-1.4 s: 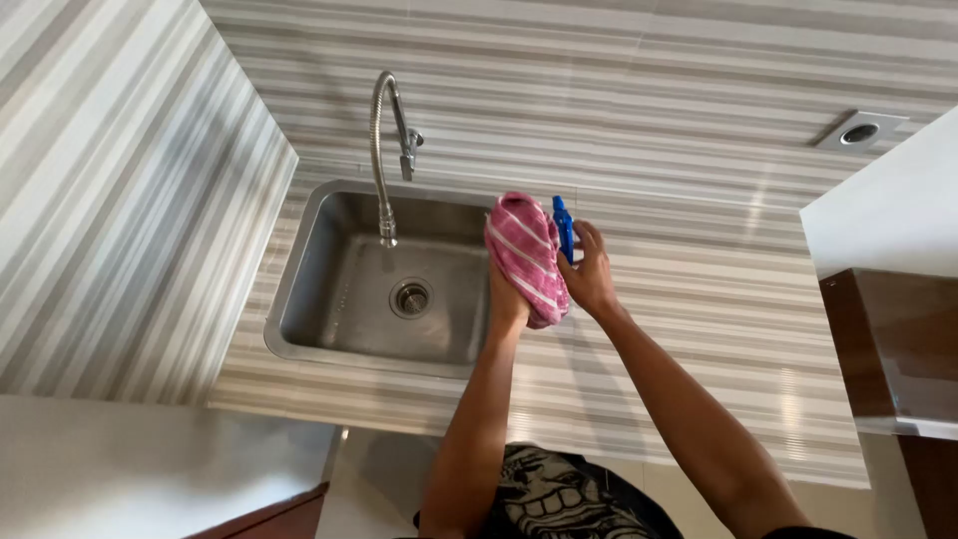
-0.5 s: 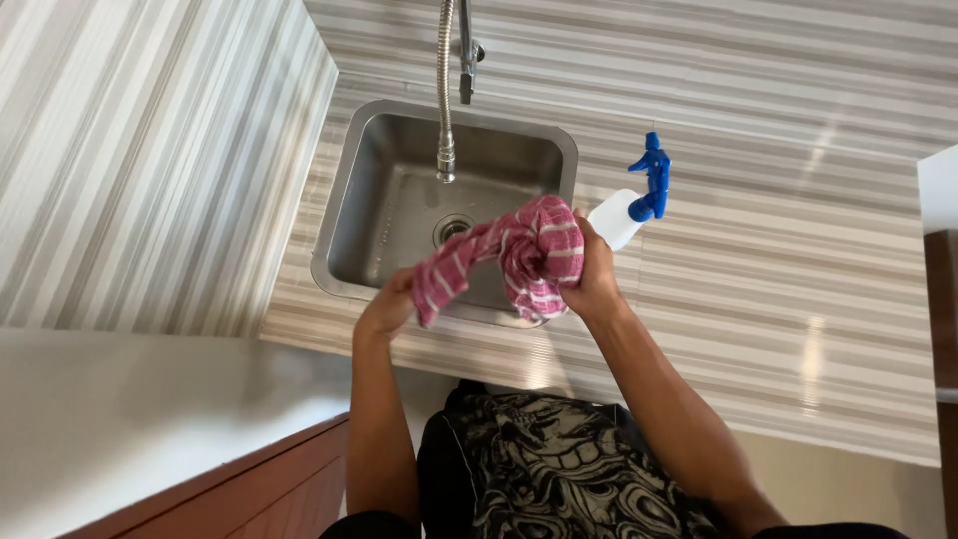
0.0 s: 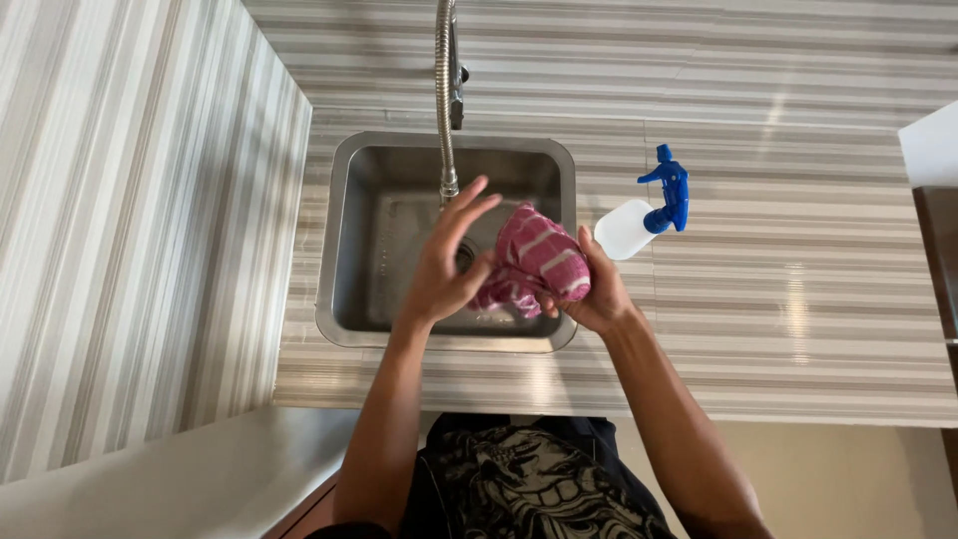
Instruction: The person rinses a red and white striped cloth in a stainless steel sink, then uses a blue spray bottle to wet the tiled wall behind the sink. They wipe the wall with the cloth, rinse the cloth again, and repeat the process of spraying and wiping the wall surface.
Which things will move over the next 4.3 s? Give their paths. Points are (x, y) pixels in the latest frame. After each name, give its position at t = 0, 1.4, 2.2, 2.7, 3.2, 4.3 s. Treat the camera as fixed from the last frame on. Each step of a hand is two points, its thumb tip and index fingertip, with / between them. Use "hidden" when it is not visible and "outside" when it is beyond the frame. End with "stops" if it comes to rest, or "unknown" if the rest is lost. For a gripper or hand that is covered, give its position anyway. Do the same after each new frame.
red and white striped cloth: (536, 264) (551, 289) (517, 235) (538, 290) (528, 265) (546, 284)
left hand: (498, 251)/(494, 197) (501, 262)/(528, 208) (489, 245)/(506, 177) (511, 230)/(527, 213) (498, 230)/(499, 225) (517, 216)/(520, 206)
right hand: (589, 227)/(535, 242) (537, 268)/(523, 237) (505, 239)/(517, 212) (507, 270)/(510, 260) (491, 247)/(511, 228) (509, 248)/(515, 247)

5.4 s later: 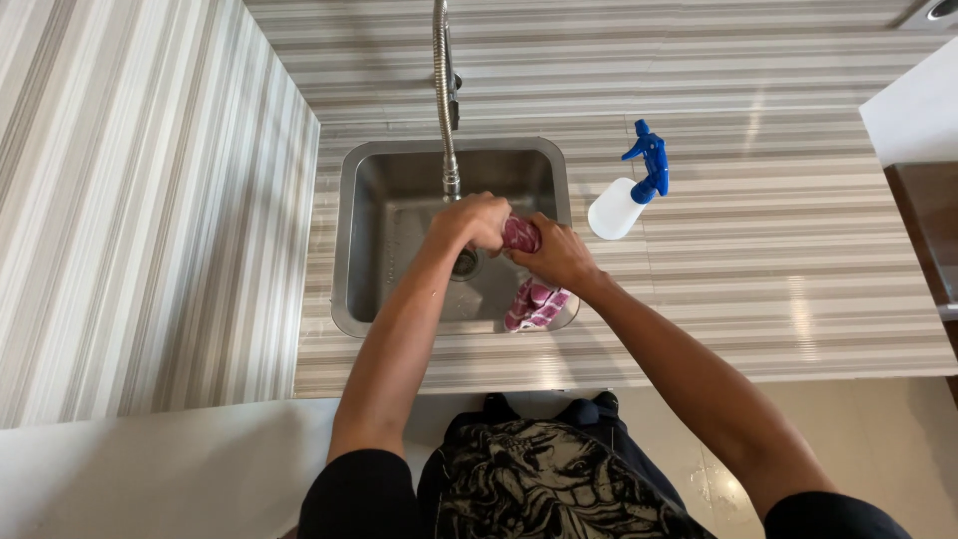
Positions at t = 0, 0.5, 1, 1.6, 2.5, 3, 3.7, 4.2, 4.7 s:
red and white striped cloth: (527, 262) (524, 227) (533, 224) (562, 243) (551, 252) (564, 304) (525, 248) (575, 266) (573, 296)
left hand: (488, 256)/(491, 243) (487, 225)/(485, 203) (518, 252)/(505, 216) (548, 246)/(523, 171) (490, 213)/(517, 182) (531, 246)/(566, 241) (504, 255)/(506, 248) (500, 240)/(556, 211) (514, 239)/(537, 223)
right hand: (510, 257)/(528, 228) (526, 242)/(551, 198) (558, 185)/(531, 201) (556, 228)/(536, 180) (533, 251)/(529, 225) (528, 295)/(532, 287) (506, 261)/(539, 225) (539, 234)/(544, 235) (531, 290)/(535, 282)

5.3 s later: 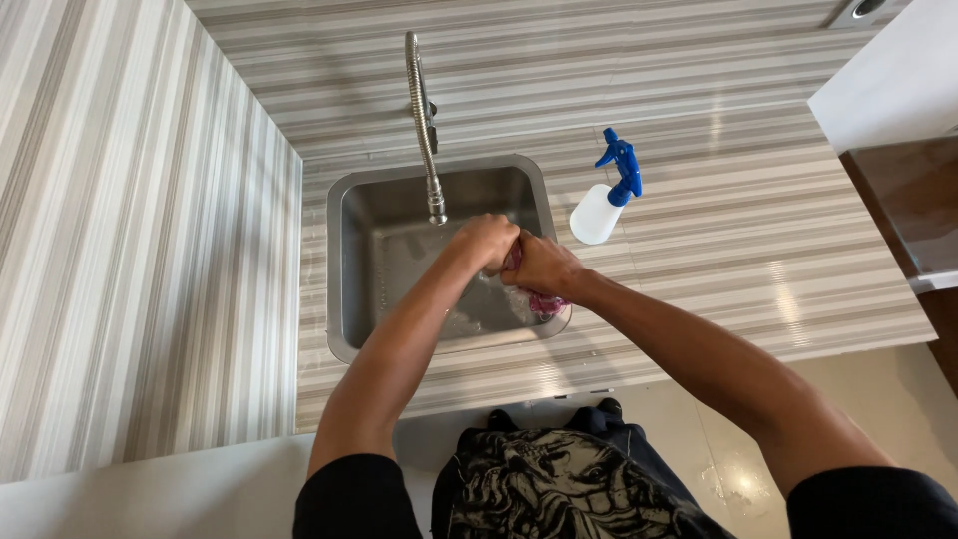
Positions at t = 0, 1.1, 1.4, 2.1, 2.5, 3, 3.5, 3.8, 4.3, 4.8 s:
red and white striped cloth: (539, 293) (637, 228) (702, 217) (759, 189) (754, 186) (758, 176) (745, 183) (746, 185) (765, 188) (772, 141)
white spray bottle with blue trigger: (606, 199) (606, 199) (606, 199) (703, 145) (729, 132) (750, 116) (749, 161) (742, 180) (722, 229) (731, 250)
left hand: (487, 261)/(498, 250) (589, 216)/(556, 181) (654, 232)/(608, 152) (710, 107)/(689, 79) (712, 102)/(693, 74) (719, 104)/(702, 82) (712, 134)/(694, 120) (697, 160)/(677, 142) (690, 218)/(658, 194) (695, 283)/(639, 214)
right hand: (506, 281)/(518, 248) (618, 221)/(650, 207) (724, 187)/(735, 166) (798, 157)/(778, 147) (789, 155)/(774, 143) (788, 153)/(786, 130) (770, 159)/(779, 135) (768, 165)/(786, 141) (748, 170)/(765, 158) (763, 141)/(795, 88)

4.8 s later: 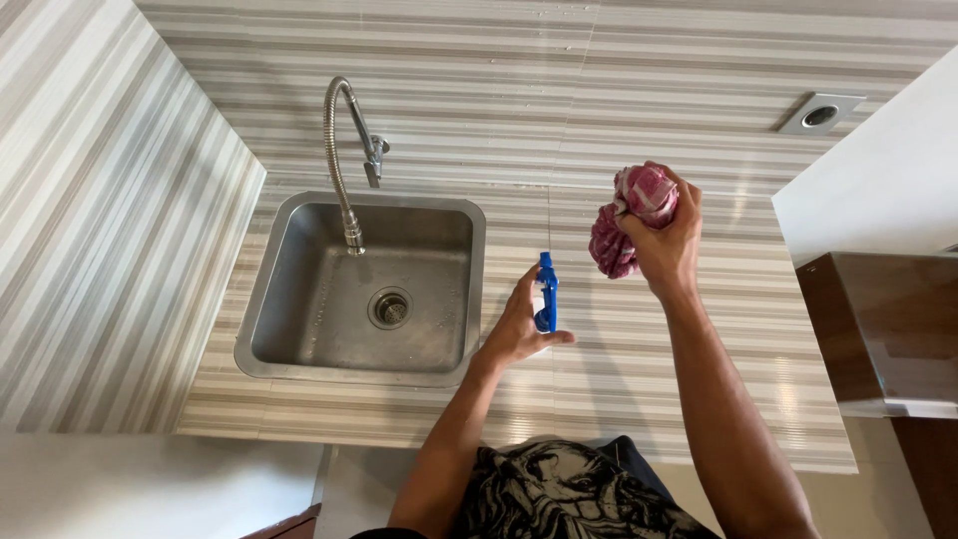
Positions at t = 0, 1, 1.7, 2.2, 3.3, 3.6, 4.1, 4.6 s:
red and white striped cloth: (630, 217) (579, 157) (552, 149) (535, 152) (546, 177) (531, 147) outside (536, 5)
left hand: (574, 342)/(536, 266) (573, 190)/(542, 148) (500, 140)/(482, 127) (483, 162)/(461, 142) (515, 186)/(528, 143) (535, 141)/(524, 118) outside (590, 36)/(573, 0)
right hand: (622, 215)/(652, 169) (606, 110)/(594, 118) (574, 109)/(586, 100) (592, 120)/(569, 117) (583, 135)/(573, 134) (562, 120)/(581, 86) (629, 67)/outside (616, 83)/outside

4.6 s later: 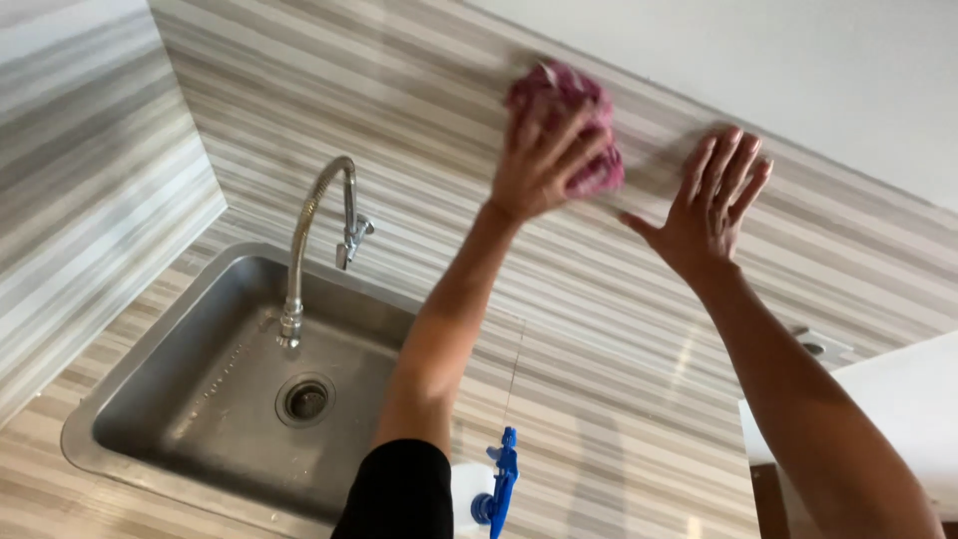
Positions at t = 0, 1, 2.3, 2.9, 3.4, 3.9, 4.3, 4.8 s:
red and white striped cloth: (566, 126) (549, 170) (465, 166) (579, 252) (552, 271) (519, 234) (449, 233) (471, 278)
left hand: (607, 170)/(605, 130) (565, 214)/(583, 185) (509, 198)/(489, 162) (597, 276)/(610, 263) (560, 289)/(579, 277) (545, 263)/(553, 240) (478, 256)/(474, 226) (473, 299)/(499, 286)
right hand: (620, 219)/(711, 138) (635, 255)/(668, 156) (638, 260)/(709, 157) (652, 264)/(707, 163) (656, 263)/(711, 166) (653, 263)/(707, 160) (652, 259)/(711, 164) (655, 266)/(709, 182)

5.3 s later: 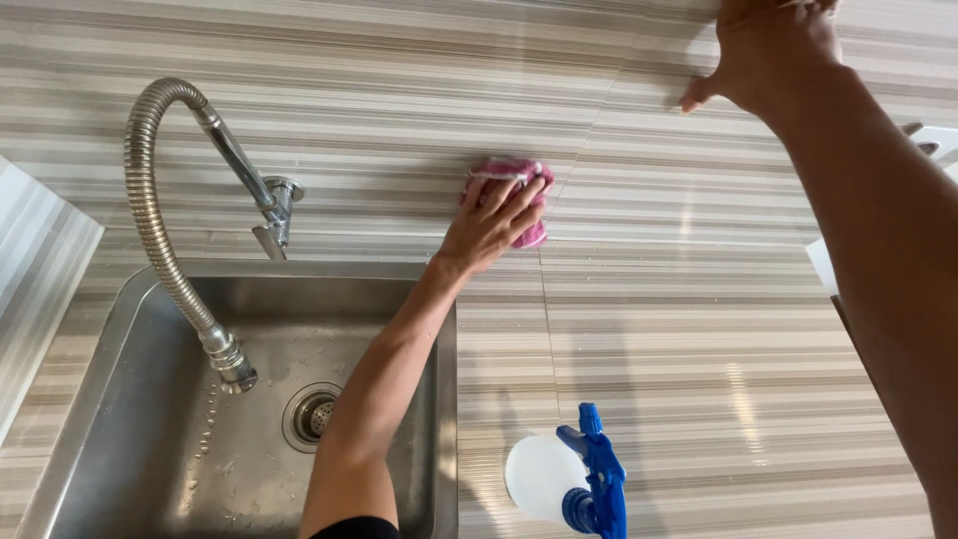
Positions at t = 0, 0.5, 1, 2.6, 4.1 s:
red and white striped cloth: (509, 199) (571, 216) (513, 165) (659, 240) outside
left hand: (517, 216)/(545, 198) (576, 218)/(612, 213) (494, 187)/(536, 171) (657, 233)/(634, 191) outside/(249, 502)
right hand: (677, 108)/outside (695, 114)/(753, 9) (693, 96)/(740, 6) (709, 101)/outside outside/(377, 469)

